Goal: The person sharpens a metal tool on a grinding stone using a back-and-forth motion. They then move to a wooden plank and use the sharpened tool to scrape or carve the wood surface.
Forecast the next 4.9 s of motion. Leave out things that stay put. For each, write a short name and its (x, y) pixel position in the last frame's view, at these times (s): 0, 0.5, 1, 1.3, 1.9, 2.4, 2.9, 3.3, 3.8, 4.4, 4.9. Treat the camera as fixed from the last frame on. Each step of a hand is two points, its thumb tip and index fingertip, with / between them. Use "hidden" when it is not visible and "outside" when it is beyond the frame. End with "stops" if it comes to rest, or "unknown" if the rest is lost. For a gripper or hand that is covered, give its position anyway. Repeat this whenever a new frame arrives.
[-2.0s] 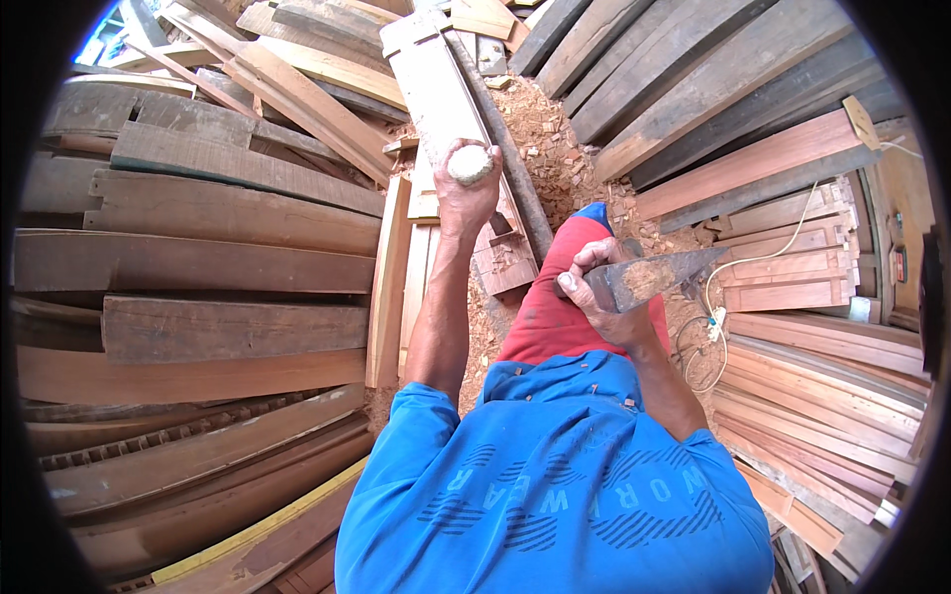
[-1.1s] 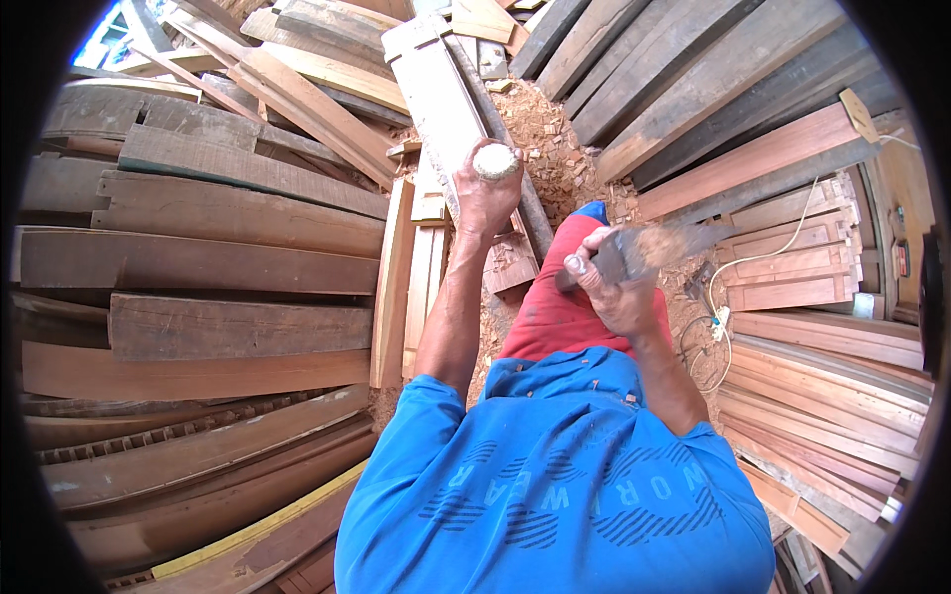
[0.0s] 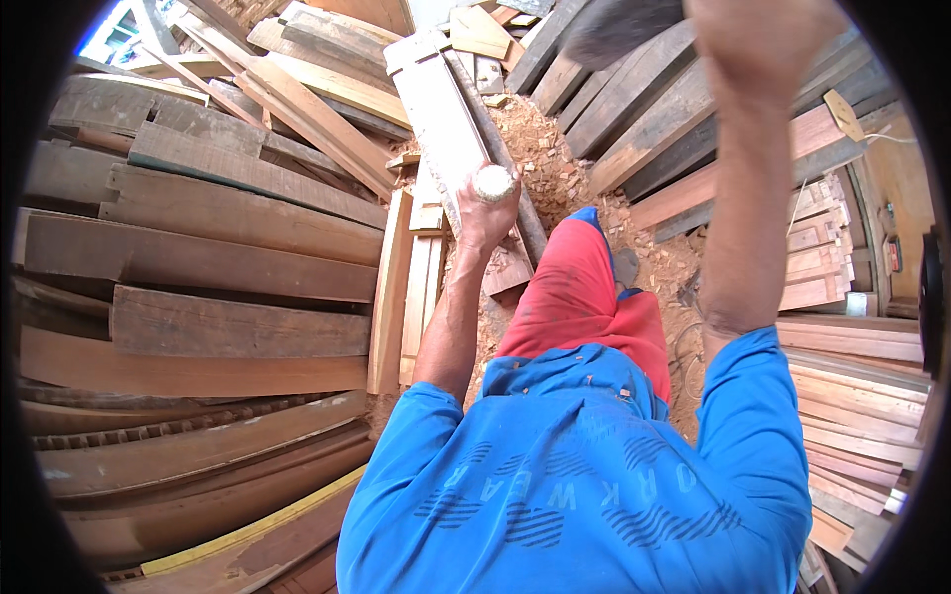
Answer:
chisel with pale worn handle end: (493, 184) (480, 184) (465, 182) (471, 179) (484, 174) (476, 167) (488, 178) (485, 172) (463, 188) (473, 191) (475, 189)
dark metal hatchet: (654, 15) (674, 14) (761, 64) (759, 71) (739, 56) (673, 129) (565, 96) (585, 31) (578, 66) (574, 58) (548, 40)
left hand: (510, 175)/(500, 180) (504, 179)/(492, 181) (489, 168)/(482, 171) (497, 168)/(486, 175) (508, 165)/(497, 168) (500, 163)/(493, 165) (510, 172)/(500, 173) (514, 166)/(510, 167) (489, 176)/(481, 177) (499, 184)/(486, 181) (504, 185)/(487, 174)
right hand: outside (594, 10)/outside (673, 18)/(708, 18) (674, 29)/(706, 24) (639, 33)/(654, 30) (574, 18)/(597, 13) (571, 126)/(581, 100) (583, 63)/(601, 49) (554, 111)/(564, 65) (531, 93)/(540, 46) (529, 89)/(545, 52)

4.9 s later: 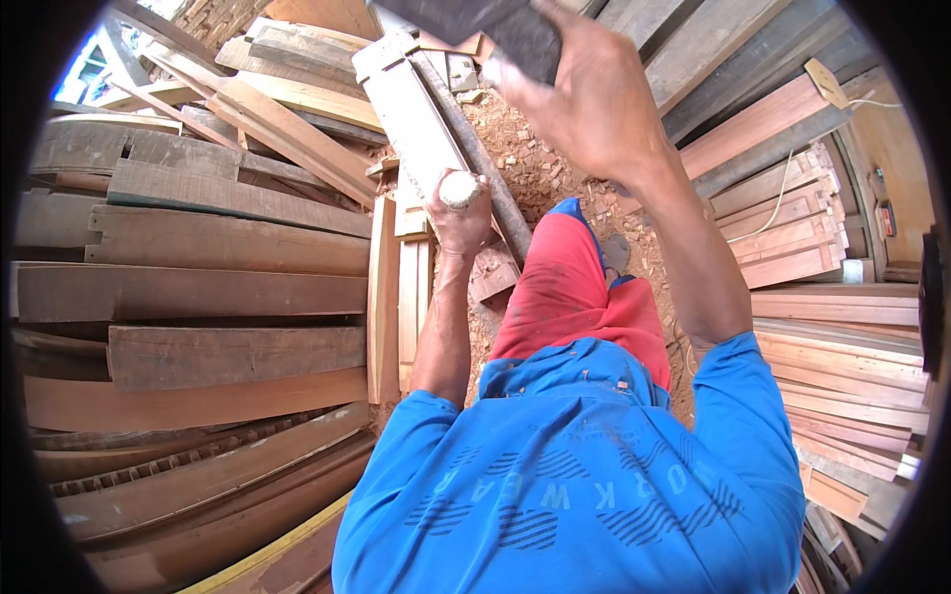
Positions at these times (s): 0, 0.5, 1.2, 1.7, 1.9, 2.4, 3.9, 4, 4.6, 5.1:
chisel with pale worn handle end: (459, 190) (472, 200) (458, 198) (468, 210) (483, 225) (485, 225) (456, 195) (459, 197) (471, 210) (464, 192)
dark metal hatchet: (520, 33) (537, 151) (752, 156) (741, 146) (676, 153) (537, 193) (564, 131) (559, 131) (513, 167) (506, 153)
left hand: (488, 184)/(470, 174) (497, 191)/(483, 186) (487, 187)/(466, 176) (493, 194)/(482, 195) (504, 205)/(490, 201) (506, 207)/(484, 196) (483, 183)/(471, 182) (485, 184)/(473, 183) (498, 198)/(478, 185) (493, 185)/(476, 177)
right hand: (503, 86)/(518, 46) (547, 187)/(551, 146) (668, 145)/(697, 114) (650, 131)/(682, 96) (593, 142)/(618, 103) (550, 201)/(547, 166) (549, 169)/(553, 123) (542, 169)/(547, 119) (524, 193)/(519, 149) (522, 171)/(521, 129)

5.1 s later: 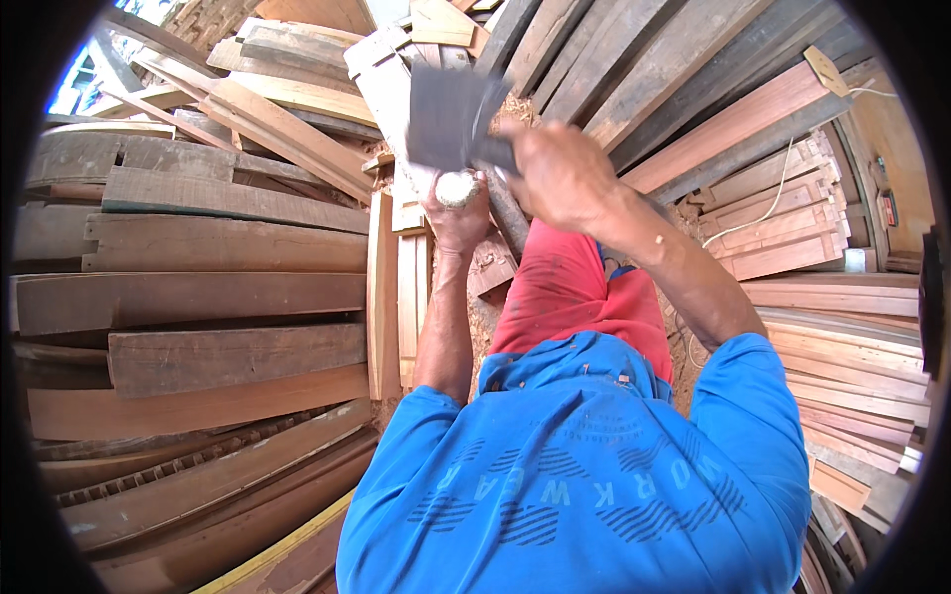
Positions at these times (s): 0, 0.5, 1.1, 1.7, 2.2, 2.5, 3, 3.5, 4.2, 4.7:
chisel with pale worn handle end: (455, 189) (449, 204) (466, 221) (468, 191) (444, 196) (450, 202) (455, 205) (456, 199) (431, 195) (438, 201)
dark metal hatchet: (493, 148) (526, 120) (504, 186) (529, 157) (660, 141) (690, 159) (537, 121) (512, 169) (508, 167) (633, 135)
left hand: (484, 181)/(466, 173) (474, 186)/(463, 187) (490, 204)/(463, 195) (493, 185)/(481, 184) (468, 178)/(455, 177) (474, 188)/(462, 186) (483, 191)/(466, 186) (482, 184)/(470, 181) (458, 189)/(452, 184) (463, 186)/(452, 184)
right hand: (510, 166)/(508, 123) (519, 158)/(527, 106) (523, 200)/(509, 159) (546, 189)/(537, 138) (596, 160)/(617, 113) (611, 156)/(638, 146) (536, 150)/(537, 103) (532, 184)/(526, 147) (531, 202)/(532, 160) (576, 174)/(593, 109)

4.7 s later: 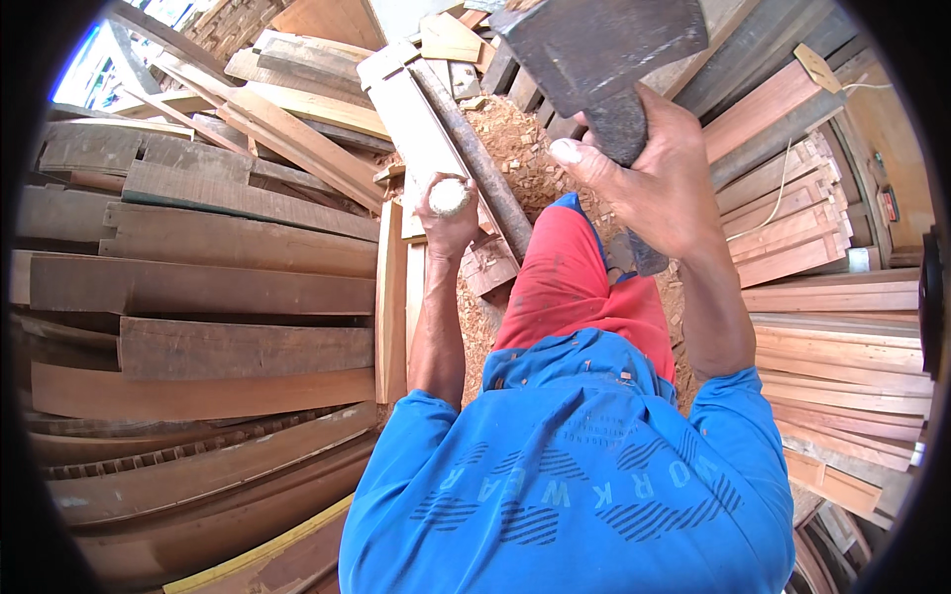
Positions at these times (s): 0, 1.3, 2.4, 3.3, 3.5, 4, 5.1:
chisel with pale worn handle end: (447, 198) (464, 186) (454, 203) (458, 207) (446, 205) (445, 209) (457, 195)
dark metal hatchet: (615, 116) (547, 223) (573, 228) (503, 161) (533, 40) (601, 100) (485, 160)
right hand: (565, 150)/(580, 97) (527, 247)/(525, 212) (535, 247)/(542, 227) (520, 173)/(511, 141) (472, 54)/(485, 29) (520, 107)/(550, 97) (506, 164)/(506, 133)

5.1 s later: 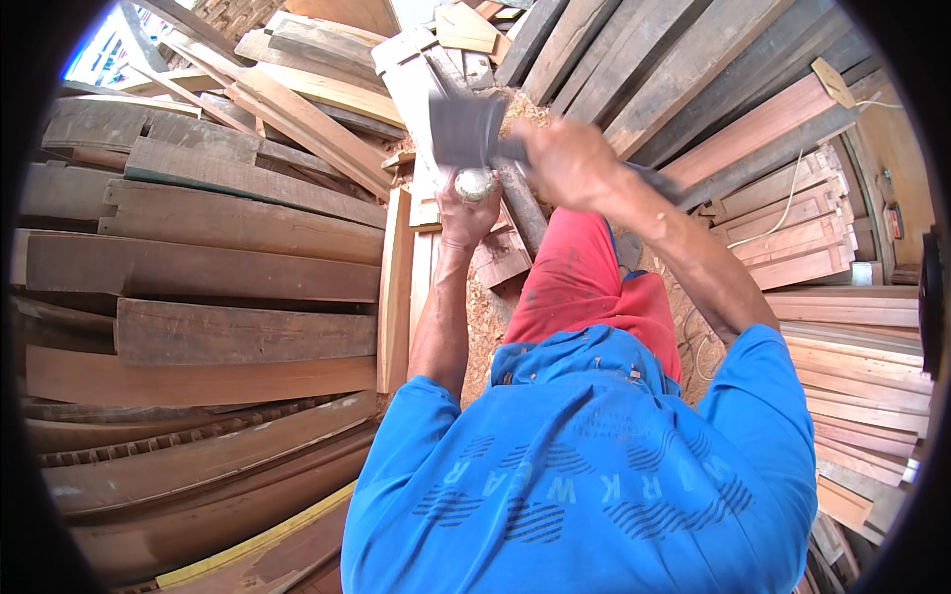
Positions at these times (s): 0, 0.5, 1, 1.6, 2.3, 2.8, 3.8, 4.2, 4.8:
chisel with pale worn handle end: (474, 184) (473, 172) (469, 168) (453, 188) (484, 216) (463, 191) (596, 256) (603, 236) (599, 264)
dark metal hatchet: (508, 150) (527, 78) (549, 26) (572, 121) (546, 188) (521, 169) (620, 204) (629, 199) (622, 220)
pinkish grooved wooden plank: (502, 257) (502, 257) (502, 257) (502, 257) (502, 257) (502, 257) (502, 257) (502, 257) (438, 142)
left hand: (499, 176)/(485, 168) (492, 169)/(478, 158) (491, 167)/(478, 161) (478, 179)/(470, 179) (500, 202)/(481, 191) (487, 179)/(478, 169) (643, 318)/(653, 313) (628, 292)/(653, 266) (512, 257)/(446, 237)
right hand: (530, 155)/(530, 124) (525, 118)/(523, 85) (516, 75)/(525, 51) (558, 153)/(561, 111) (555, 190)/(554, 160) (543, 185)/(543, 153) (596, 224)/(602, 220) (605, 229)/(603, 219) (603, 240)/(610, 238)

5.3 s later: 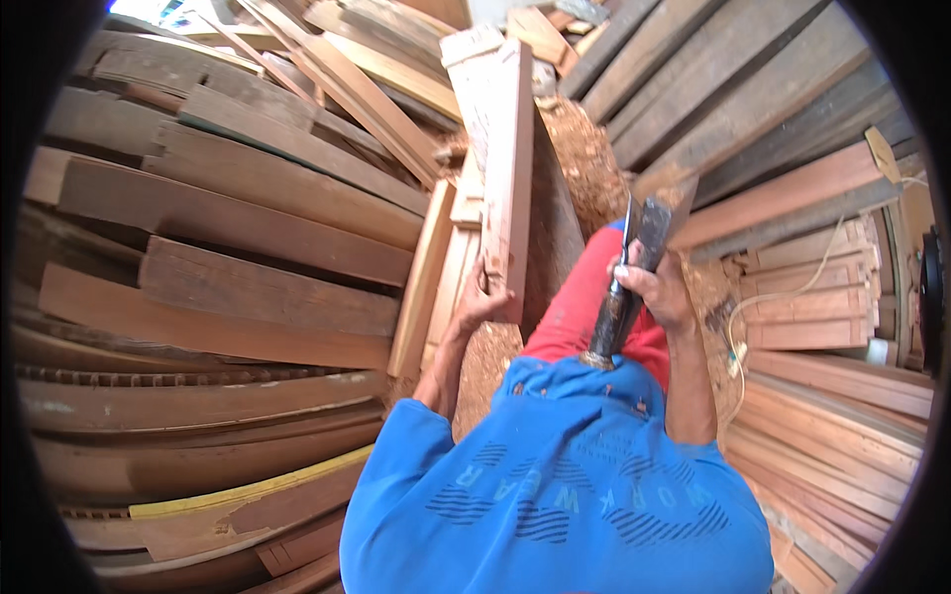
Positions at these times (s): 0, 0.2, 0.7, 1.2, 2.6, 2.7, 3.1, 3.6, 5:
chisel with pale worn handle end: (615, 288) (612, 291) (589, 285) (595, 287) (611, 283) (606, 284) (610, 282) (611, 309) (536, 230)
dark metal hatchet: (648, 249) (642, 251) (614, 241) (625, 245) (636, 245) (632, 244) (644, 246) (642, 235) (601, 203)
left hand: (512, 291)/(490, 250) (508, 296)/(490, 255) (499, 295)/(489, 256) (533, 274)/(496, 238) (538, 302)/(488, 262) (542, 289)/(493, 248) (553, 288)/(538, 251) (626, 303)/(643, 278) (565, 218)/(549, 193)
right hand: (620, 269)/(630, 263) (616, 270)/(628, 265) (591, 264)/(597, 257) (601, 260)/(604, 260) (614, 262)/(618, 262) (611, 262)/(614, 259) (619, 256)/(621, 258) (621, 246)/(620, 248) (596, 217)/(615, 201)

